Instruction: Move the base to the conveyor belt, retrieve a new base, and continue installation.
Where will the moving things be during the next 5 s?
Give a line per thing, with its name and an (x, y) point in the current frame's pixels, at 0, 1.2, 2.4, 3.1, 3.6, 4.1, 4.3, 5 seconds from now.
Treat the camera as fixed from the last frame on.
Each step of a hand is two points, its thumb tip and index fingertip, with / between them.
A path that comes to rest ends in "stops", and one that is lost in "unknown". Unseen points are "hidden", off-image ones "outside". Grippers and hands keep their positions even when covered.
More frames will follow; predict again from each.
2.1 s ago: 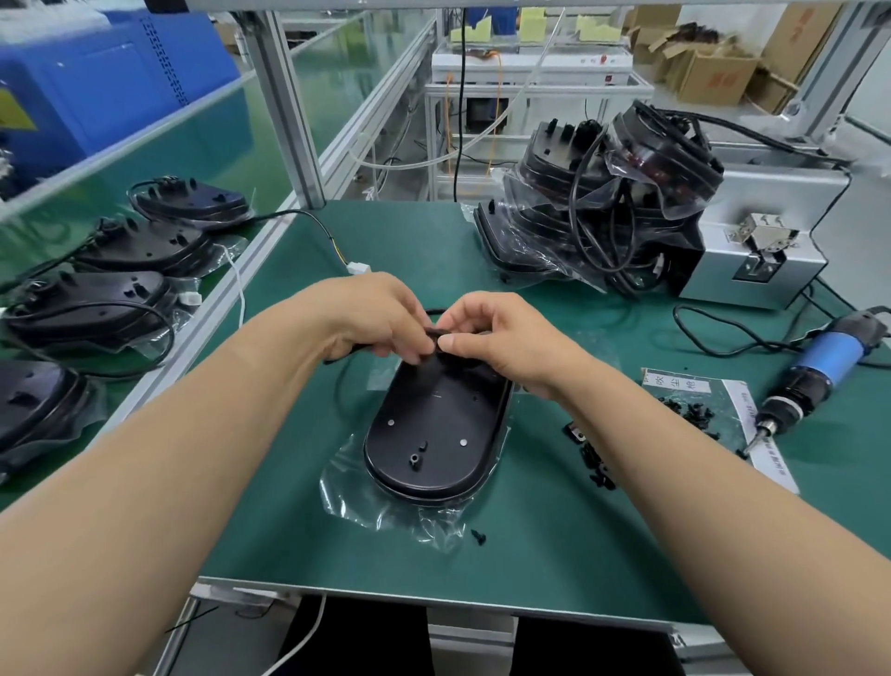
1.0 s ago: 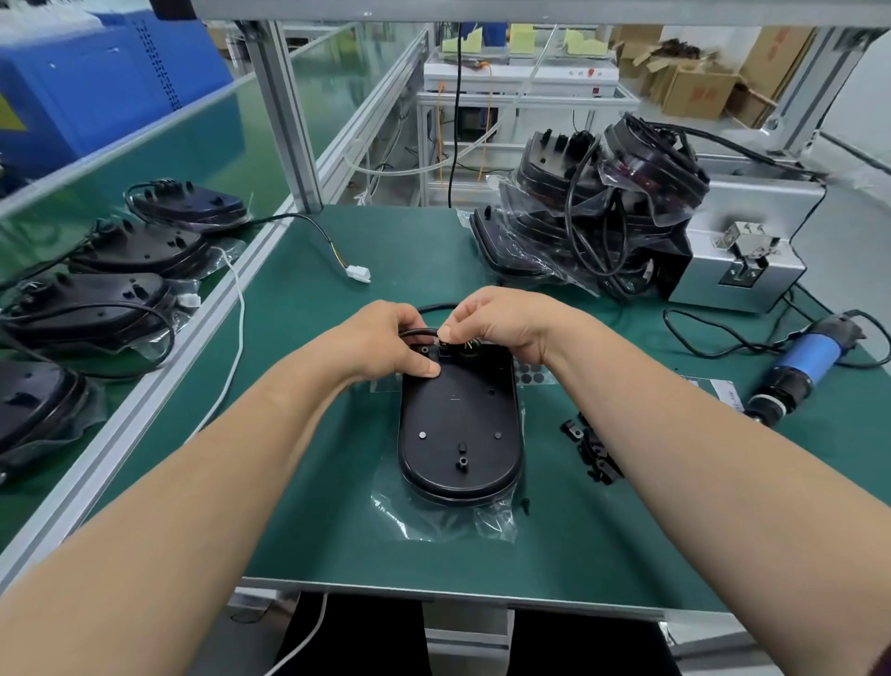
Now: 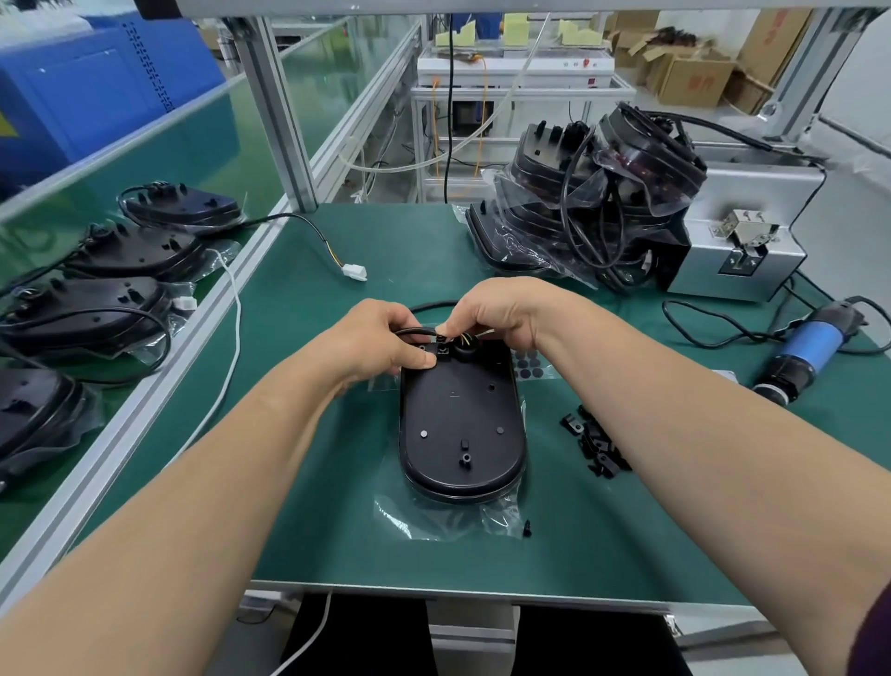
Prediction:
blue and black electric screwdriver: (807, 350) (807, 350) (804, 345) (735, 196) (506, 154) (474, 168) (475, 160) (493, 177)
left hand: (434, 361)/(425, 347) (434, 342)/(436, 340) (438, 346)/(438, 335) (430, 343)/(436, 337) (435, 343)/(437, 337) stops
right hand: (441, 340)/(446, 334) (443, 346)/(450, 335) (752, 358)/(851, 343) (726, 134)/(693, 178) (479, 102)/(489, 138) (453, 129)/(461, 159) (448, 118)/(471, 149) (471, 144)/(482, 167)

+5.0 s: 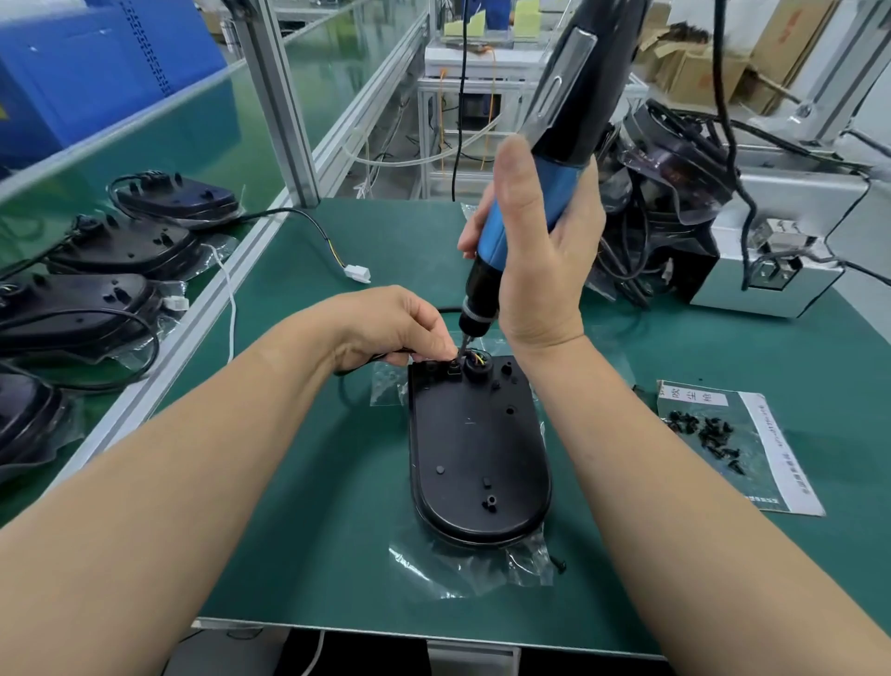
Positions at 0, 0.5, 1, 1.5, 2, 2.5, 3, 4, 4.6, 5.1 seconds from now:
blue and black electric screwdriver: (536, 188) (531, 198) (553, 191) (543, 192) (485, 181) (486, 187) (481, 188) (833, 362) (825, 383) (825, 383)
right hand: (498, 144)/(507, 170) (499, 153)/(496, 181) (525, 140)/(520, 160) (506, 142)/(506, 173) (424, 153)/(450, 178) (434, 158)/(448, 180) (428, 169)/(445, 195) (819, 302)/(833, 334) (686, 316)/(700, 298) (481, 366)/(492, 364)

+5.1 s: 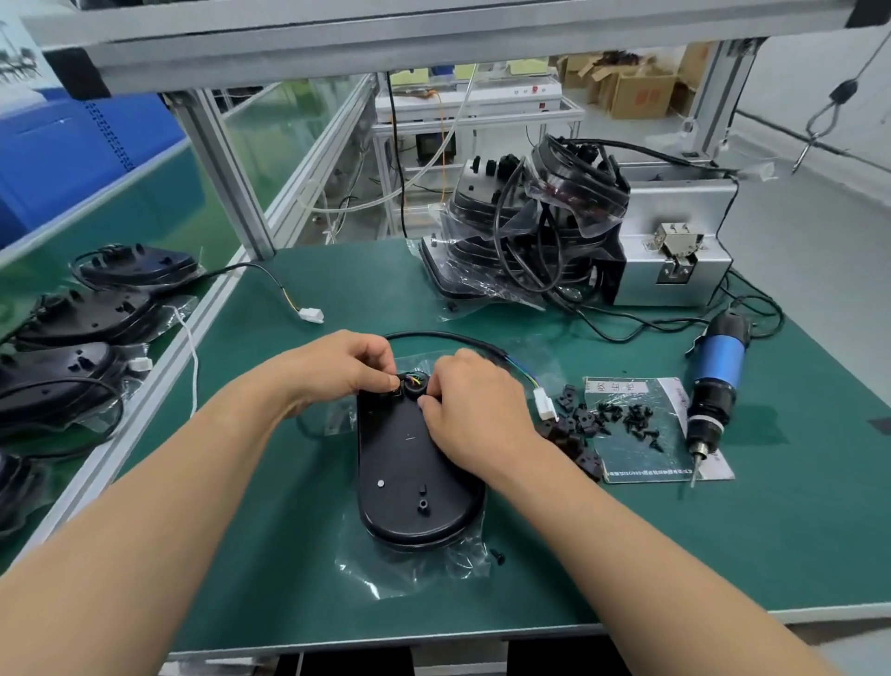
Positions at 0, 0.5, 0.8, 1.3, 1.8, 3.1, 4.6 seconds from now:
left hand: (393, 388)/(390, 384) (402, 366)/(409, 365) (456, 353)/(466, 332) (393, 307)/(396, 303) (482, 375)/(455, 348) (464, 341)/(472, 336) (425, 417)/(429, 370)
right hand: (418, 384)/(430, 381) (541, 382)/(544, 386) (536, 332)/(518, 338) (484, 362)/(487, 346) (482, 364)/(482, 323) (482, 344)/(484, 336) (446, 418)/(444, 422)

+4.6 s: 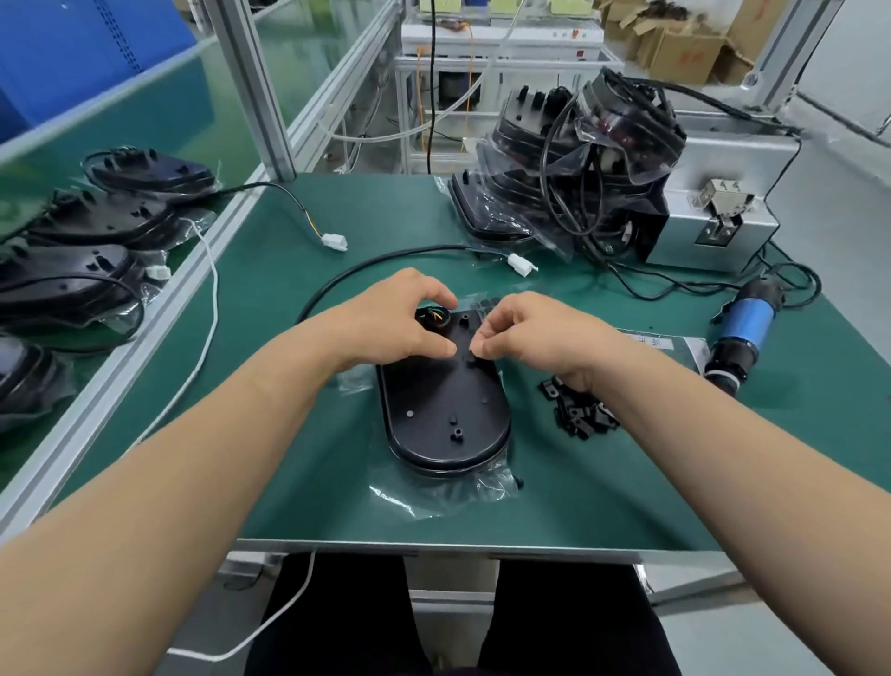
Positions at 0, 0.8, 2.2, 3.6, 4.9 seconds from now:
black oval base with cable: (443, 393) (444, 395) (444, 398) (115, 223) outside
left hand: (454, 347)/(460, 303) (469, 351)/(460, 305) (432, 367)/(383, 352) (92, 228)/outside (48, 291)/outside
right hand: (474, 351)/(474, 354) (471, 351)/(472, 356) (485, 274)/(464, 248) (115, 160)/(113, 144) (74, 274)/(94, 281)

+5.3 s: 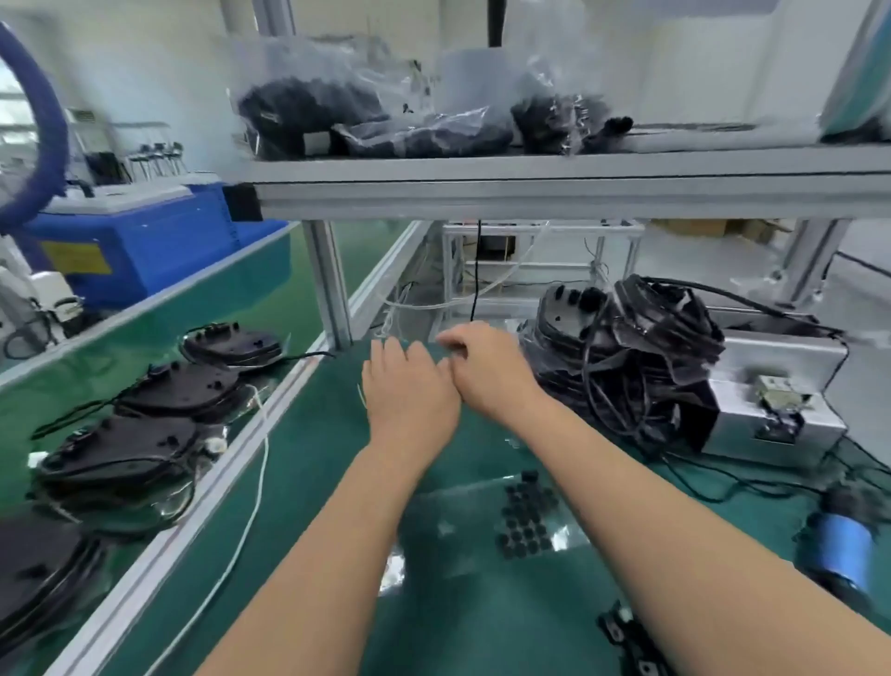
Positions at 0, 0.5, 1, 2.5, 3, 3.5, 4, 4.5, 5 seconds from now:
black oval base with cable: (574, 321) (581, 321) (536, 340) (410, 552) (427, 571) (455, 579) (459, 583) (464, 585) (469, 596)
small black cable clamp: hidden hidden hidden hidden hidden hidden (619, 568) (574, 522) (460, 470)
left hand: (435, 356)/(415, 355) (588, 320)/(569, 333) (512, 358)/(527, 359) (294, 501)/(306, 467) (452, 502)/(395, 476) (425, 509)/(425, 503) (413, 490)/(428, 502) (432, 493)/(446, 496) (470, 487)/(459, 492)
right hand: (454, 361)/(439, 341) (623, 336)/(608, 309) (655, 365)/(666, 292) (505, 482)/(488, 489) (602, 661)/(579, 629) (627, 585)/(619, 581) (616, 555)/(604, 553) (577, 509)/(572, 510) (459, 458)/(466, 449)

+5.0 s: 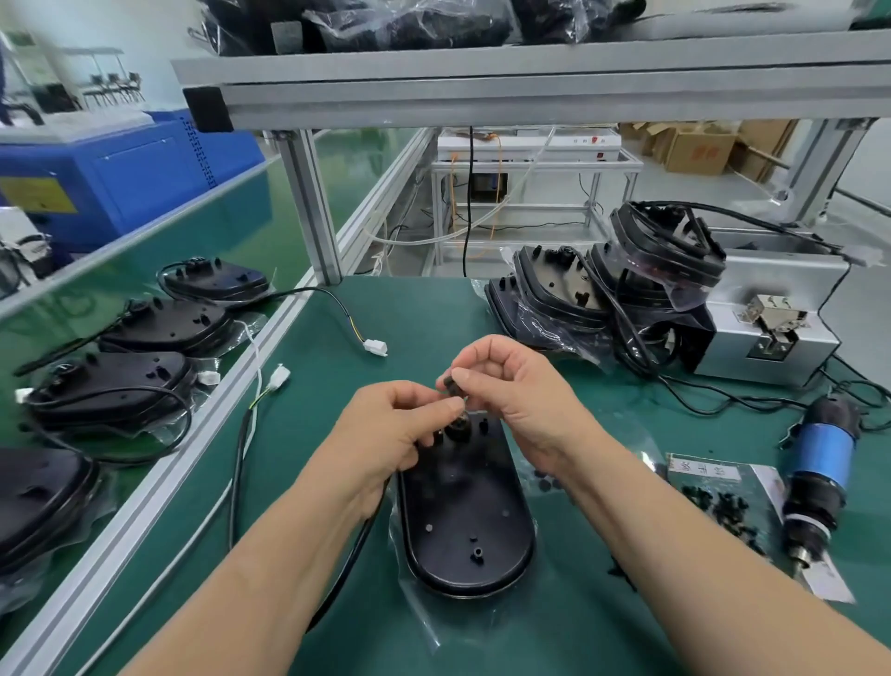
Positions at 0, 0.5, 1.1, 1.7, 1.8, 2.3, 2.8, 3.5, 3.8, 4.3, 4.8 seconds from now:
small black cable clamp: (454, 389) (449, 402) (447, 404) (442, 412) (442, 412) (439, 419) (442, 420) (436, 436) stops
left hand: (464, 404)/(453, 410) (446, 408)/(439, 405) (437, 417)/(441, 399) (426, 428)/(423, 402) (426, 426)/(423, 399) (426, 419)/(413, 398) (435, 430)/(438, 408) (432, 440)/(438, 424) (433, 441)/(441, 424) (429, 440)/(437, 421) (428, 434)/(437, 421)
right hand: (453, 378)/(460, 368) (455, 393)/(446, 386) (448, 386)/(447, 386) (446, 393)/(439, 400) (446, 394)/(439, 401) (433, 406)/(438, 415) (441, 418)/(445, 405) (618, 578)/(607, 560) (598, 500)/(611, 500) (447, 422)/(443, 417) (439, 422)/(439, 418)

